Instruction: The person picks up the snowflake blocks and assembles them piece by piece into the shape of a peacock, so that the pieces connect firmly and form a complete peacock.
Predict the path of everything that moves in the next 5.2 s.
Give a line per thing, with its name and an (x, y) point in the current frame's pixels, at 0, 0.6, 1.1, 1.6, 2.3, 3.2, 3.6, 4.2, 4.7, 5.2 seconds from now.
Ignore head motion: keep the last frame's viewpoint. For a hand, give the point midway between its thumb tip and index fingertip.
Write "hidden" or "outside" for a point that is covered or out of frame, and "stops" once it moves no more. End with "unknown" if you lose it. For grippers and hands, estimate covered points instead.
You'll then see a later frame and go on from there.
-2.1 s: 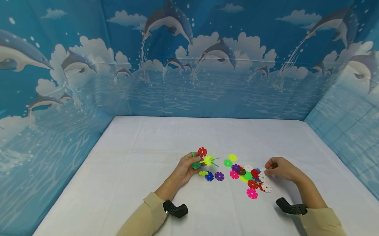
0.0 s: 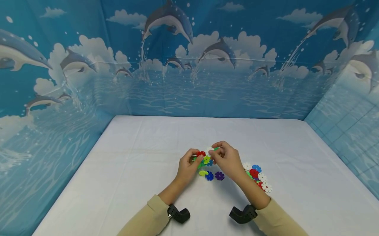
multicolored snowflake block assembly: (205, 160) (206, 160) (203, 161) (203, 162) (204, 162) (208, 167) (208, 167) (208, 167) (209, 166) (211, 167)
white snowflake disc: (247, 167) (247, 167) (247, 167) (247, 167) hidden hidden (249, 167) (251, 166) (238, 154) (218, 153)
right hand: (216, 150) (216, 151) (213, 154) (213, 152) (241, 151) (252, 166) (256, 167) (257, 167) (242, 155) (221, 152)

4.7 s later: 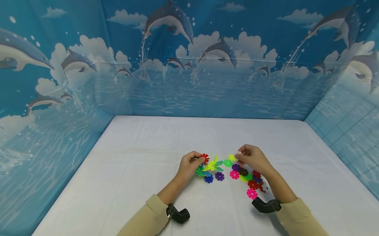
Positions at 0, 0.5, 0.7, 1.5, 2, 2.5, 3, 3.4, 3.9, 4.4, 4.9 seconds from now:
white snowflake disc: (237, 155) (217, 153) (216, 154) (213, 157) (216, 155) (217, 157) (215, 163) stops
light blue snowflake disc: (258, 169) (258, 169) (258, 169) (258, 169) (258, 169) (258, 169) (258, 169) (258, 169) (258, 169) (256, 164) (240, 157)
right hand: (242, 155) (221, 153) (219, 152) (216, 156) (219, 152) (224, 150) (240, 150) (259, 159) (266, 168) (264, 164) (247, 155)

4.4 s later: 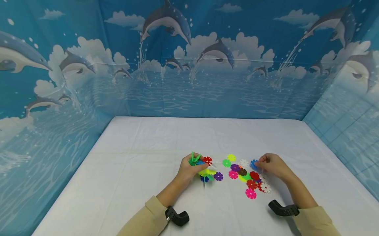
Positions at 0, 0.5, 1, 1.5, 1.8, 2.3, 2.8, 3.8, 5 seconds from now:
multicolored snowflake block assembly: (204, 167) (205, 167) (205, 168) (205, 167) (205, 166) (205, 166) (206, 165) (195, 149) (199, 151)
light blue snowflake disc: (255, 164) (238, 157) (222, 154) (215, 157) (215, 158) (214, 159) (214, 158) (187, 138) (189, 143)
joined yellow and dark blue discs: (204, 178) (204, 178) (204, 178) (204, 178) (204, 178) (204, 178) (204, 178) (204, 178) (210, 162)
left hand: (211, 163) (212, 163) (213, 163) (212, 163) (212, 164) (212, 165) (214, 163) (198, 149) (203, 152)
right hand: (262, 164) (245, 155) (230, 152) (221, 154) (221, 157) (219, 158) (219, 152) (214, 168) (215, 160)

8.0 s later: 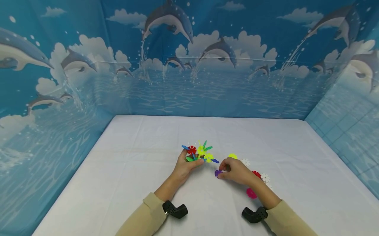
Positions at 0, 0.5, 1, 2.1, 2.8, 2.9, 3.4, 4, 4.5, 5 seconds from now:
multicolored snowflake block assembly: (198, 153) (196, 154) (197, 155) (197, 156) (195, 155) (195, 154) (199, 155) (197, 155) (199, 156) (202, 160)
joined yellow and dark blue discs: (211, 159) (211, 160) (211, 161) (210, 161) (209, 160) (208, 159) (211, 162) (213, 162) (214, 166) (214, 169)
purple snowflake disc: (219, 173) (223, 162) (217, 158) (220, 153) (222, 158) (218, 158) (213, 156) (214, 156) (213, 160) (213, 163)
left hand: (205, 152) (205, 154) (206, 155) (206, 155) (205, 154) (204, 154) (210, 157) (209, 156) (210, 159) (213, 162)
right hand: (224, 173) (229, 161) (224, 156) (226, 154) (226, 155) (221, 156) (216, 161) (219, 161) (218, 164) (217, 168)

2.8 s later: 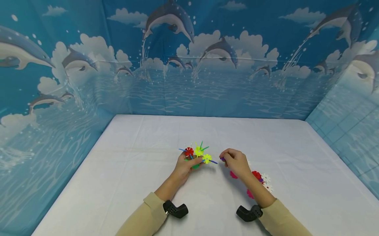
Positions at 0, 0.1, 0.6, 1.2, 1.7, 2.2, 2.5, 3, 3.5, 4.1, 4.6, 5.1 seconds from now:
multicolored snowflake block assembly: (196, 155) (195, 154) (199, 155) (197, 155) (200, 156) (202, 160) (202, 160) (201, 158) (201, 158) (204, 160) stops
light blue snowflake disc: (182, 149) (181, 149) (185, 151) (184, 150) (186, 151) (190, 153) (190, 153) (188, 151) (188, 152) (192, 154) stops
joined yellow and dark blue discs: (210, 160) (209, 159) (212, 162) (213, 162) (214, 166) (214, 169) (214, 169) (215, 164) stops
purple snowflake disc: (223, 158) (219, 158) (214, 156) (215, 156) (214, 160) (213, 163) (214, 163) (224, 153) (218, 159) (217, 164) (217, 166) (218, 164)
left hand: (205, 154) (205, 154) (211, 157) (209, 156) (211, 159) (214, 162) (215, 162) (212, 159) (211, 158) (211, 162) stops
right hand: (227, 155) (222, 156) (217, 161) (220, 161) (219, 164) (218, 168) (217, 168) (229, 151) (225, 156) (223, 161) (223, 162) (225, 157)

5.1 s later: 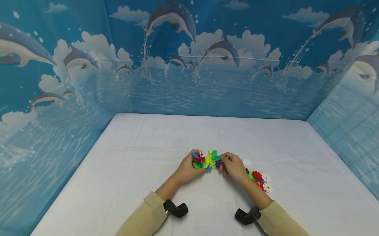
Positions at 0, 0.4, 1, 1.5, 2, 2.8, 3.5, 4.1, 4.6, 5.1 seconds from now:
multicolored snowflake block assembly: (207, 160) (209, 161) (208, 162) (206, 158) (206, 161) (206, 170) (204, 173) stops
light blue snowflake disc: (195, 155) (195, 155) (197, 152) (196, 145) (206, 145) (218, 157) (219, 166) (219, 165) hidden hidden
joined yellow and dark blue discs: (215, 165) (217, 167) (217, 170) (214, 169) (207, 175) (197, 181) (192, 180) (193, 180) (193, 182) (195, 182)
purple snowflake disc: (219, 163) (221, 165) (220, 167) (219, 165) (213, 174) (203, 187) (195, 186) (196, 186) (196, 188) (198, 188)
white snowflake disc: (247, 163) (247, 163) (247, 163) (246, 163) (246, 162) (224, 156) (214, 158) (213, 157) stops
right hand: (226, 157) (233, 153) (252, 158) (254, 163) (254, 160) (232, 154) (220, 157) (220, 158) (218, 163) (218, 160)

